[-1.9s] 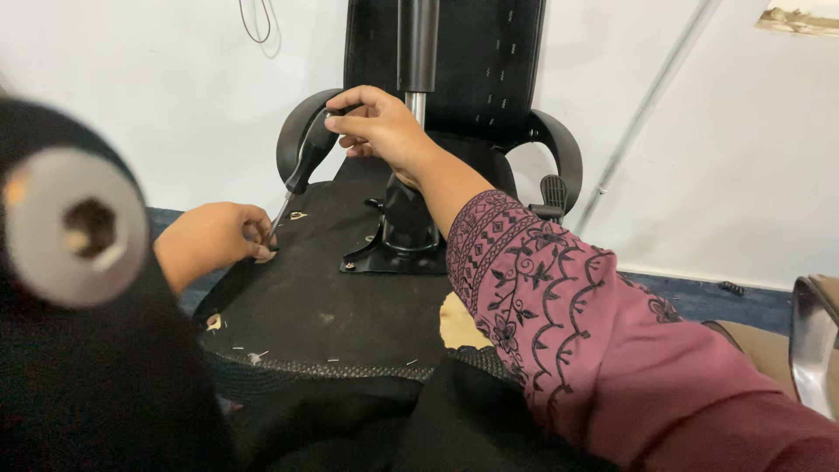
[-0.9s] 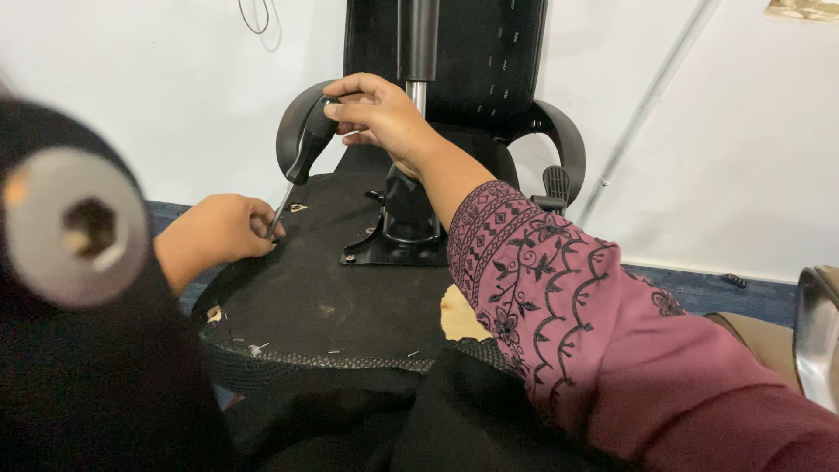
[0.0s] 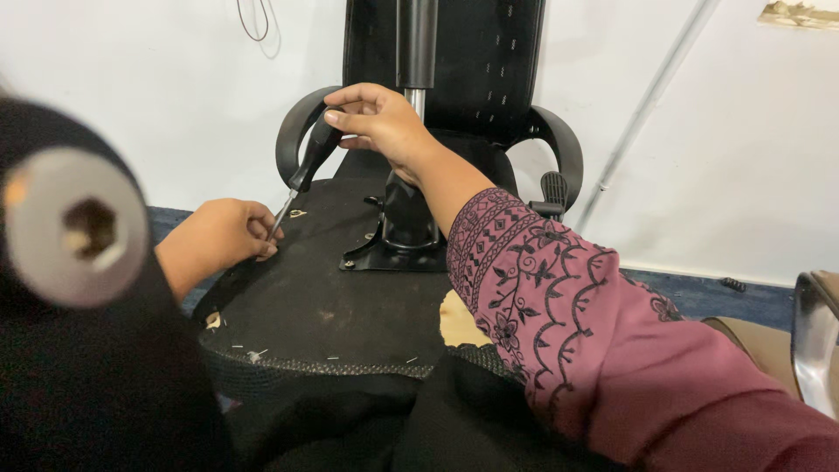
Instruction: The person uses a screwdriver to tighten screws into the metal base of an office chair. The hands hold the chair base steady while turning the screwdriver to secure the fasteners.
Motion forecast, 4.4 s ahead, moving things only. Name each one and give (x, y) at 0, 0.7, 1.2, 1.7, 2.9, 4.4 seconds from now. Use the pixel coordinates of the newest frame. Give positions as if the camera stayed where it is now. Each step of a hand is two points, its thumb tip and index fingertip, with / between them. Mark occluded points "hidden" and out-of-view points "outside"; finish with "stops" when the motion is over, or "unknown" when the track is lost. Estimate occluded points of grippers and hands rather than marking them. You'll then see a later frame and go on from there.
right hand: (327, 115)/(326, 102) (328, 113)/(327, 100) (323, 110)/(332, 106) (324, 118)/(332, 107) (322, 118)/(329, 102) (309, 126)/(323, 115)

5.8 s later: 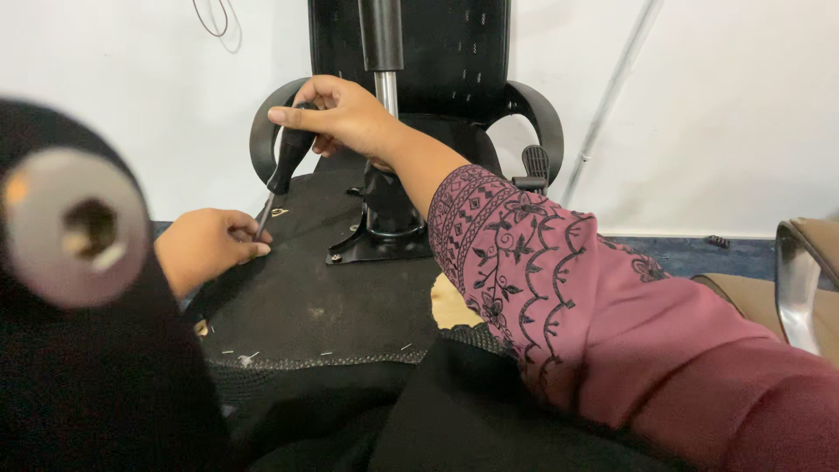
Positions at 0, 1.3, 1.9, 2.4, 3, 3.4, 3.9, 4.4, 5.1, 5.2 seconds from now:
black-handled screwdriver: (286, 168) (284, 167) (281, 168) (279, 170) (280, 172) (280, 173) (276, 169) (304, 161) (313, 161) (315, 162)
left hand: (261, 253)/(261, 245) (261, 258)/(264, 248) (258, 251)/(258, 243) (252, 247)/(259, 237) (253, 248)/(260, 235) (255, 243)/(263, 237) (246, 244)/(268, 229) (341, 218)/(348, 211) (317, 167)/(323, 155) (315, 169)/(324, 157)
right hand: (273, 117)/(296, 118) (292, 125)/(289, 107) (280, 124)/(301, 110) (281, 127)/(300, 116) (276, 130)/(292, 116) (275, 128)/(293, 114) (274, 139)/(274, 112) (282, 122)/(281, 98) (282, 114)/(279, 115) (283, 113)/(274, 112)

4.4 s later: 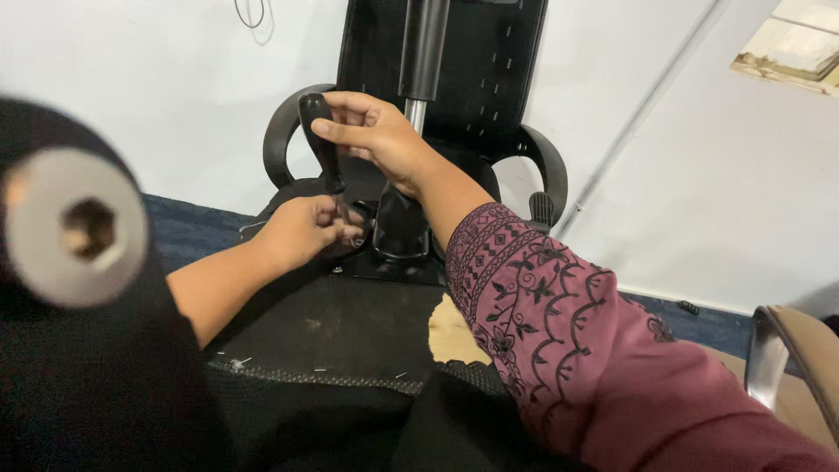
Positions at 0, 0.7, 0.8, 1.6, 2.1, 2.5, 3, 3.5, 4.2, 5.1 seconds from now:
black-handled screwdriver: (329, 165) (340, 167) (342, 168) (346, 161) (348, 161) (348, 157) (343, 160) (347, 159) (343, 159) (336, 159)
left hand: (354, 226)/(361, 220) (342, 173)/(348, 162) (340, 174)/(348, 163) (343, 180)/(345, 162) (346, 182)/(342, 161) (346, 177)/(346, 154) (353, 180)/(339, 164) (358, 185)/(342, 162) (353, 180)/(341, 158) (348, 181)/(342, 161)
right hand: (317, 126)/(318, 101) (322, 118)/(314, 118) (324, 118)/(312, 114) (334, 117)/(334, 104) (333, 120)/(334, 104) (334, 111)/(338, 100) (331, 116)/(336, 101) (330, 118)/(335, 103) (333, 117)/(338, 97) (333, 116)/(332, 103)

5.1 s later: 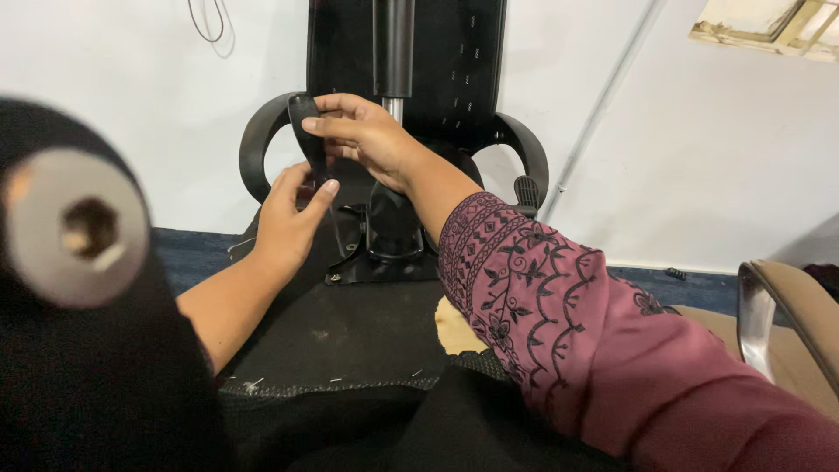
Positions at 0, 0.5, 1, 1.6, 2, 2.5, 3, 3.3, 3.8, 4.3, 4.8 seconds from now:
left hand: (332, 187)/(324, 167) (335, 193)/(318, 166) (332, 184)/(321, 156) (334, 192)/(322, 167) (331, 186)/(320, 167) (330, 188)/(319, 167) (332, 185)/(310, 155) (325, 184)/(312, 145) (325, 189)/(311, 158) (329, 191)/(310, 158) (314, 184)/(314, 155)
right hand: (311, 122)/(309, 109) (313, 123)/(308, 105) (312, 122)/(306, 105) (313, 123)/(313, 109) (312, 125)/(310, 105) (311, 123)/(310, 103) (311, 127)/(309, 104) (311, 124)/(308, 105) (322, 113)/(306, 113) stops

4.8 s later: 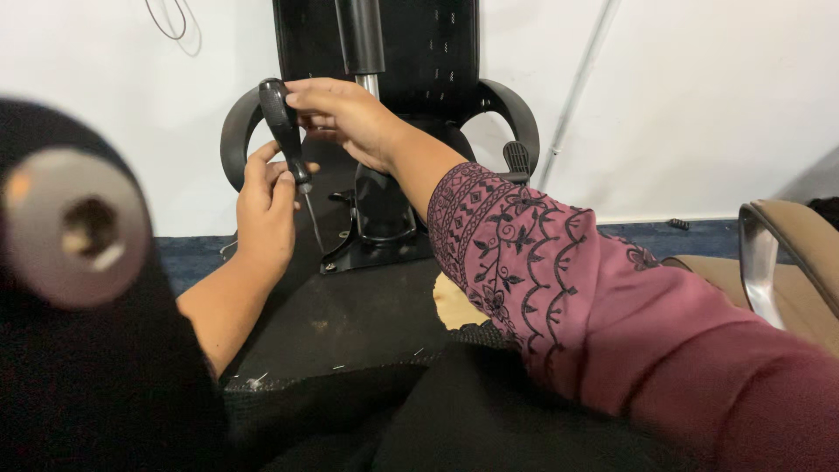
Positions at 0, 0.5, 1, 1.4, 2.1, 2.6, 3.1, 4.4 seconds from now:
left hand: (290, 171)/(286, 141) (302, 168)/(290, 146) (312, 177)/(287, 147) (308, 172)/(280, 143) (248, 161)/(296, 142) (261, 150)/(302, 150) (221, 143)/(297, 137) (279, 148)/(295, 139)

